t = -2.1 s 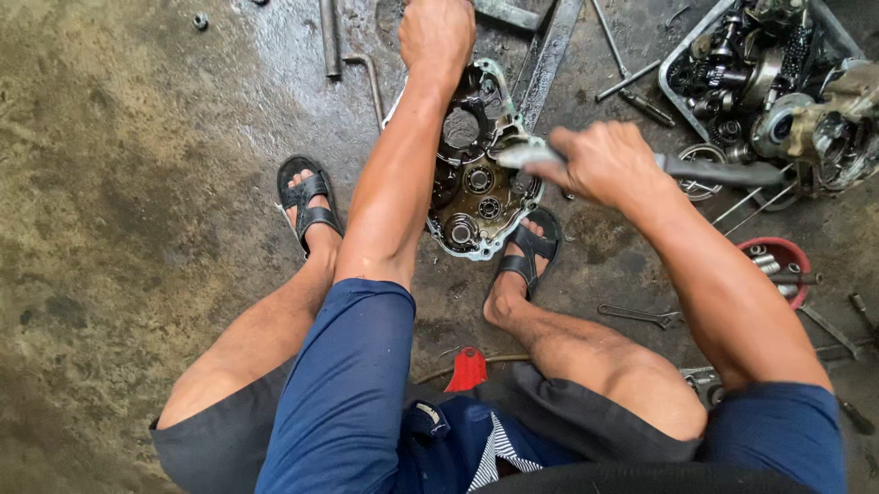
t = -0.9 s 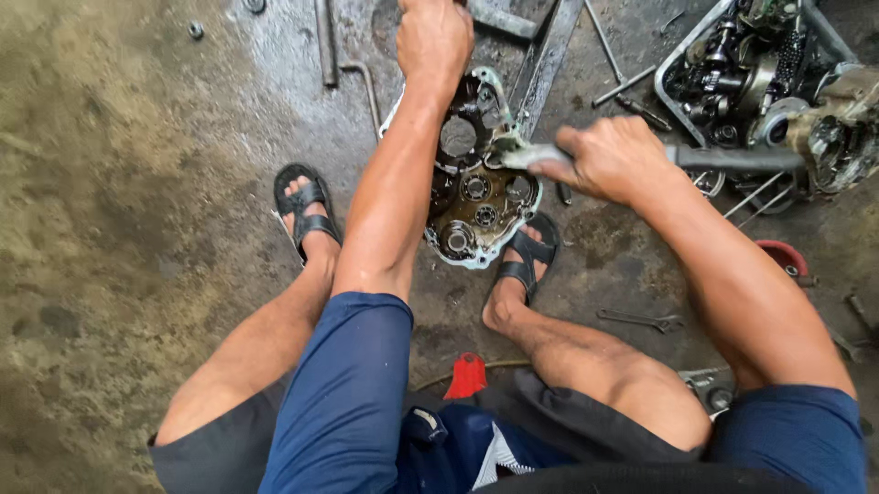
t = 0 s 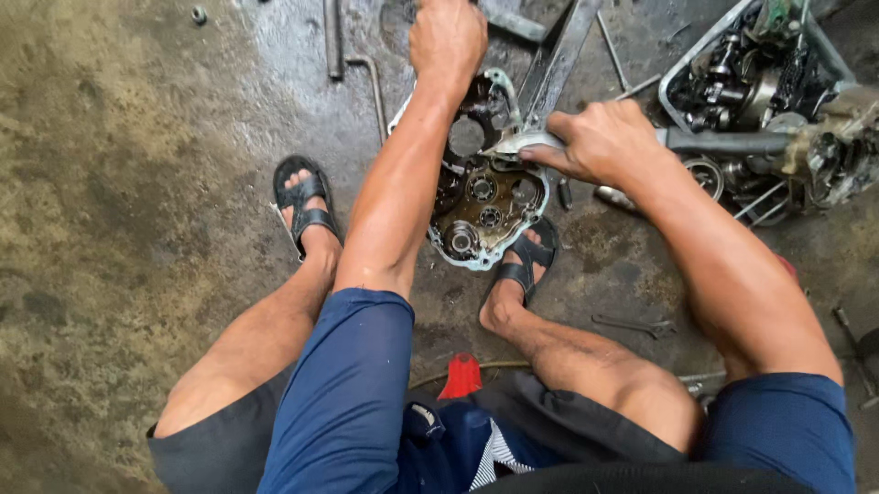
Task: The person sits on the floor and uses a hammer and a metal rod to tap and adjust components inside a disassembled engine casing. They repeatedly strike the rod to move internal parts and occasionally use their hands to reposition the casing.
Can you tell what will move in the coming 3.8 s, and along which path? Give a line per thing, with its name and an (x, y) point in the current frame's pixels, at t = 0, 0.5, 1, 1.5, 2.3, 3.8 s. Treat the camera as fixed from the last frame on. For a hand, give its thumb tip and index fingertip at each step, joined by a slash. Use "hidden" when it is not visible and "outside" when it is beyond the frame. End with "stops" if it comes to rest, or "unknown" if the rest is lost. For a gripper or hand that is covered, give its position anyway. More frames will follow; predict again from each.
long knife with dark handle: (640, 141) (645, 136) (656, 167) (638, 151) (627, 128) (636, 86)
left hand: outside/(456, 18) (462, 4)/(449, 11) (457, 0)/outside outside outside outside
right hand: (528, 164)/(574, 148) (533, 172)/(582, 155) (535, 179)/(579, 160) (526, 161)/(576, 156) (517, 152)/(569, 141) (511, 124)/(571, 113)

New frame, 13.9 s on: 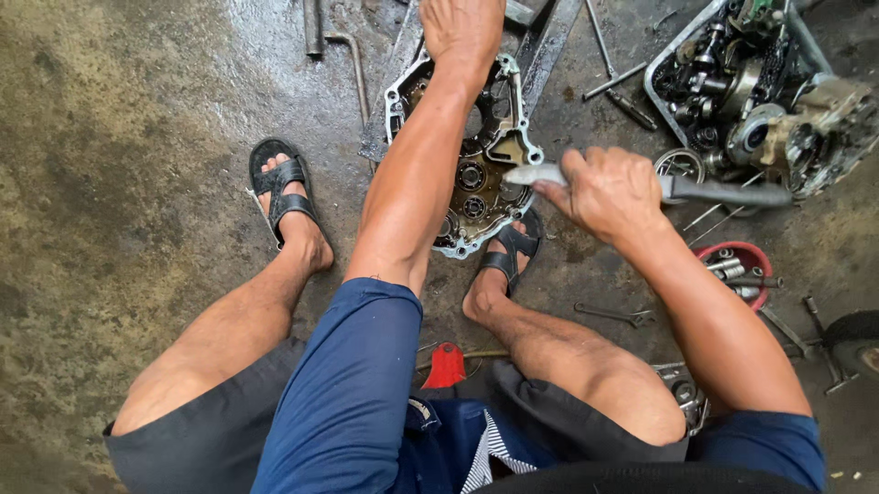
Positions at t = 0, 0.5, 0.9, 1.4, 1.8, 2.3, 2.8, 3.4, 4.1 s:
long knife with dark handle: (646, 185) (641, 158) (641, 161) (633, 163) (629, 163) (628, 125) (625, 105) (632, 104) (633, 135)
left hand: (477, 2)/outside (495, 8)/(494, 11) (500, 4)/(500, 14) (514, 4)/(502, 12) outside outside outside (552, 2)/outside (562, 26)/outside
right hand: (536, 191)/(582, 180) (530, 186)/(573, 166) (526, 193)/(570, 170) (517, 186)/(566, 164) (516, 168)/(565, 155) (510, 111)/(565, 120) (496, 114)/(562, 113) (506, 121)/(564, 117) (514, 135)/(569, 134)

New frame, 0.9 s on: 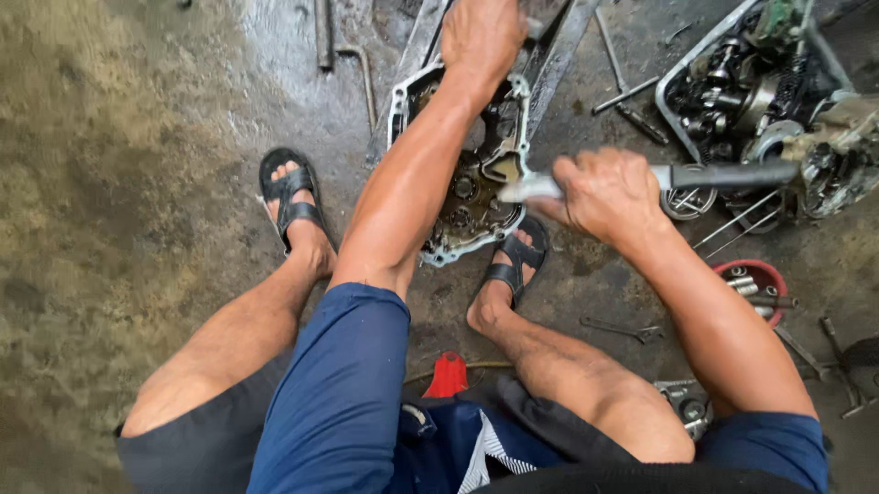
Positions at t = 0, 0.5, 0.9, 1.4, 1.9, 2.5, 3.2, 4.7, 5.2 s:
long knife with dark handle: (647, 180) (640, 182) (635, 182) (634, 144) (631, 124) (639, 123) (639, 154) (623, 167) (622, 183)
left hand: (506, 22)/(506, 32) (520, 23)/(508, 31) (541, 5)/outside outside (538, 4)/outside (558, 21)/outside (568, 44)/outside stops
right hand: (530, 209)/(576, 187) (522, 203)/(571, 181) (520, 184)/(570, 172) (514, 128)/(570, 137) (500, 131)/(567, 130) (511, 138)/(570, 133) (518, 152)/(574, 151) (498, 142)/(560, 153) (505, 155)/(559, 162)

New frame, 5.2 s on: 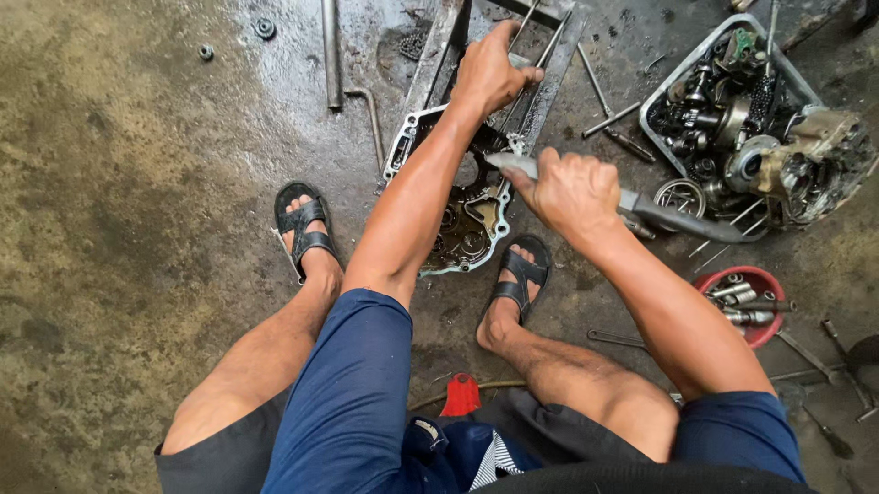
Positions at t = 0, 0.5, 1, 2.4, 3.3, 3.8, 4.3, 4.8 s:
long knife with dark handle: (615, 196) (615, 195) (612, 180) (616, 222) (633, 194) (623, 190) (622, 204) (659, 231)
open engine crankcase half with long studs: (453, 188) (455, 191) (455, 195) (447, 193) (441, 186) (433, 176) (435, 188) (445, 185)
left hand: (554, 77)/(528, 25) (554, 73)/(522, 20) (557, 74)/(525, 16) (574, 116)/(550, 71) (579, 111)/(561, 73) (576, 116)/(564, 65) (566, 116)/(548, 76) (557, 103)/(540, 27)
right hand: (506, 176)/(556, 181) (505, 171)/(554, 176) (502, 167)/(550, 167) (524, 218)/(561, 210) (509, 193)/(560, 185) (506, 192)/(555, 188) (516, 203)/(564, 195) (580, 205)/(618, 208)

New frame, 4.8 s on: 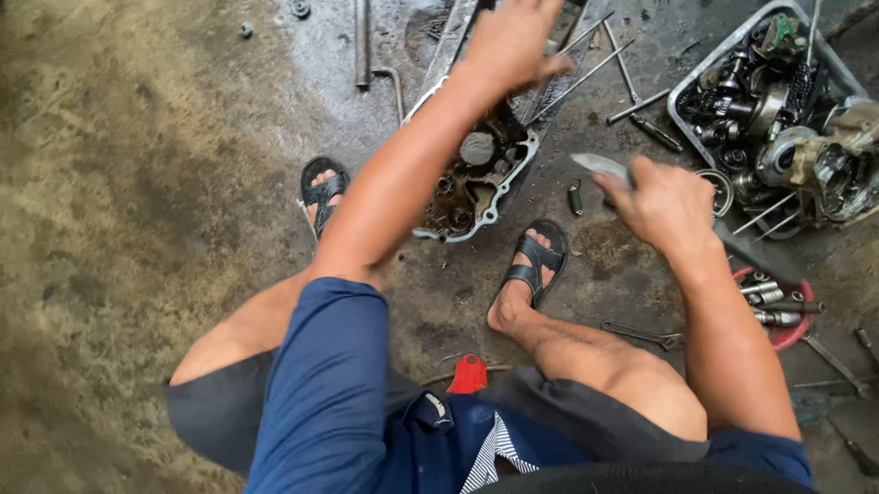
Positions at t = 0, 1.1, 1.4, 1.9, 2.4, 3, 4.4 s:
long knife with dark handle: (680, 213) (616, 238) (615, 220) (633, 162) (642, 145) (648, 142) (641, 163)
open engine crankcase half with long studs: (464, 158) (456, 164) (461, 156) (455, 152) (450, 151) (442, 153) (442, 153)
left hand: (582, 78)/outside (516, 202)/(456, 105) (512, 201)/(460, 103) (512, 202)/(461, 102) (513, 203)/(463, 103) (510, 200)/(463, 101) (505, 204)/(462, 101)
right hand: (599, 184)/(639, 189) (558, 198)/(573, 186) (533, 182)/(571, 188) (529, 151)/(577, 152) (539, 164)/(589, 155) (534, 164)/(590, 151) (539, 171)/(583, 159)

